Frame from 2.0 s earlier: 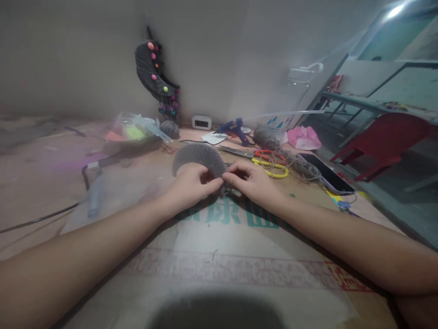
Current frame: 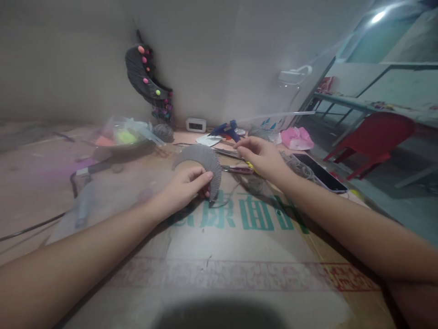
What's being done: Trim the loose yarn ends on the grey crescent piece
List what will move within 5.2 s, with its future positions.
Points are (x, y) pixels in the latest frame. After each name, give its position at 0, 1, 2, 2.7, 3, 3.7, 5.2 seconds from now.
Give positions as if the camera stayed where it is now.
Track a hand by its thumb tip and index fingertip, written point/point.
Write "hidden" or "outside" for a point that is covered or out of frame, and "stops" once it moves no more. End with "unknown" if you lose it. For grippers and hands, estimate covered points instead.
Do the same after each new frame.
grey yarn-wrapped crescent: (205, 157) (208, 162) (211, 160) (214, 160) (214, 158) (217, 153) (218, 159)
small thread snips: (229, 154) (230, 161) (234, 164) (235, 164) (235, 163) (235, 163) (226, 178)
left hand: (216, 174)/(209, 190) (221, 188)/(212, 197) (219, 182)/(212, 193) (219, 180)/(212, 195) (219, 181)/(212, 195) (218, 183)/(215, 182) (216, 183)/(213, 182)
right hand: (236, 152)/(233, 153) (222, 170)/(231, 177) (224, 172)/(236, 182) (224, 173)/(236, 183) (224, 172)/(236, 182) (224, 170)/(235, 181) (236, 178)/(225, 172)

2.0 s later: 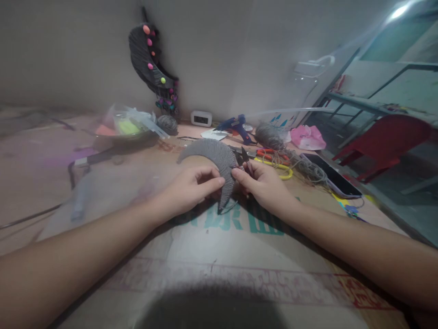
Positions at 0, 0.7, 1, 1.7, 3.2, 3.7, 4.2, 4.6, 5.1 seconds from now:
grey yarn-wrapped crescent: (219, 155) (222, 156) (222, 154) (225, 149) (225, 155) (227, 157) (226, 157) (226, 156) (228, 151)
small thread snips: (243, 161) (244, 161) (244, 160) (244, 161) (233, 176) (234, 177) (233, 176) (233, 176) (237, 172)
left hand: (226, 180)/(219, 192) (227, 178)/(217, 194) (226, 179)/(218, 194) (225, 181)/(221, 179) stops
right hand: (232, 170)/(244, 180) (232, 170)/(245, 182) (232, 169)/(244, 181) (233, 168)/(243, 179) (244, 176)/(232, 170) (243, 177)/(231, 172) (242, 179)/(231, 170) (242, 178)/(231, 172) (245, 175)/(236, 165)

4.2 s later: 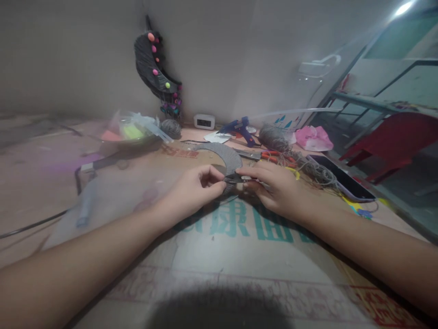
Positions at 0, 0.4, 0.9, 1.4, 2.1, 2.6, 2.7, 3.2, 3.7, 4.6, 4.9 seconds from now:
grey yarn-wrapped crescent: (231, 160) (230, 160) (232, 154) (231, 159) (238, 150) (249, 171) (241, 154) (230, 156) (223, 156) (225, 162) (225, 162)
small thread snips: (238, 180) (238, 180) (242, 175) (241, 176) (259, 159) (258, 152) (257, 166) (254, 165) (260, 160) (248, 182) (247, 182)
left hand: (227, 185)/(223, 185) (226, 186)/(224, 185) (225, 184)/(223, 183) (225, 184)/(223, 183) (230, 183)/(226, 187) (233, 183)/(232, 174) (230, 177)/(228, 173) (235, 181)/(228, 181) (228, 172)/(221, 182) (232, 182)/(228, 188) (234, 182)/(230, 188)
right hand: (248, 183)/(236, 174) (247, 182)/(236, 175) (251, 179)/(241, 169) (250, 178)/(239, 172) (242, 167)/(245, 175) (239, 170)/(236, 170) (239, 168)/(237, 172) (230, 180)/(235, 184) (264, 158)/(251, 168) (256, 187)/(247, 178) (256, 187)/(246, 178)

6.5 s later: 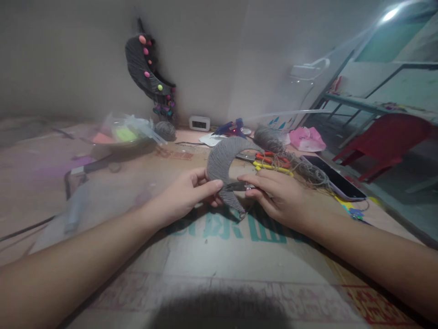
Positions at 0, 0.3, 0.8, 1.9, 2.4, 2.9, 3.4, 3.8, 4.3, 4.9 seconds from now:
grey yarn-wrapped crescent: (219, 164) (219, 163) (220, 165) (218, 164) (221, 165) (221, 167) (219, 171) (226, 167) (248, 161) (219, 167)
small thread snips: (240, 186) (239, 185) (240, 186) (249, 180) (241, 185) (240, 187) (243, 180) (244, 188) (262, 163) (262, 174)
left hand: (228, 184)/(227, 187) (228, 185)/(227, 188) (226, 186)/(229, 191) (226, 182)/(225, 185) (227, 185)/(221, 192) (227, 186)/(223, 194) (222, 178)/(212, 153) (227, 187)/(227, 166) (223, 176)/(215, 199) (224, 177)/(218, 183)
right hand: (249, 191)/(239, 182) (249, 189)/(240, 181) (248, 191)/(238, 183) (253, 186)/(245, 179) (249, 189)/(241, 184) (247, 190)/(241, 186) (249, 186)/(240, 178) (232, 191)/(239, 199) (248, 166)/(258, 177) (236, 212)/(214, 185)

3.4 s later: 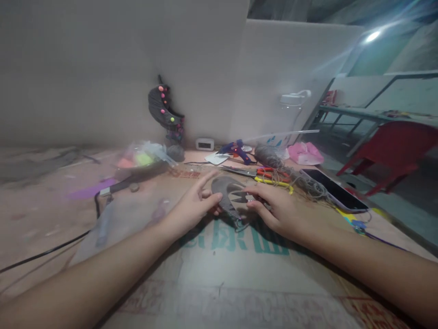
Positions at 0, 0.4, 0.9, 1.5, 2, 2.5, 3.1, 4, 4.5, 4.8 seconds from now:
grey yarn-wrapped crescent: (223, 189) (229, 185) (248, 179) (223, 186) (222, 186) (224, 179) (221, 185) stops
small thread snips: (244, 196) (246, 204) (260, 181) (256, 193) (234, 201) (208, 210) (244, 196) stops
left hand: (225, 195)/(217, 172) (231, 203)/(230, 184) (226, 194)/(221, 215) (227, 195)/(223, 200) (228, 197)/(222, 203) (227, 193)/(219, 203) (228, 199)/(227, 198) stops
right hand: (250, 202)/(242, 195) (236, 207)/(242, 214) (247, 184)/(258, 194) (238, 225)/(219, 203) unknown

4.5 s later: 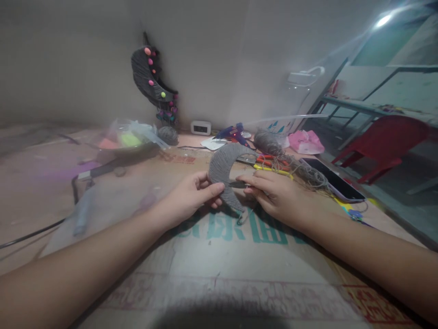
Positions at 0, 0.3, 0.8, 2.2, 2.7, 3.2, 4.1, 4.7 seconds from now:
small thread snips: (240, 185) (240, 184) (245, 182) hidden hidden hidden (251, 182) (241, 190)
right hand: (248, 188)/(237, 182) (247, 188)/(237, 182) (250, 187)/(239, 178) (256, 177)/(256, 182) unknown

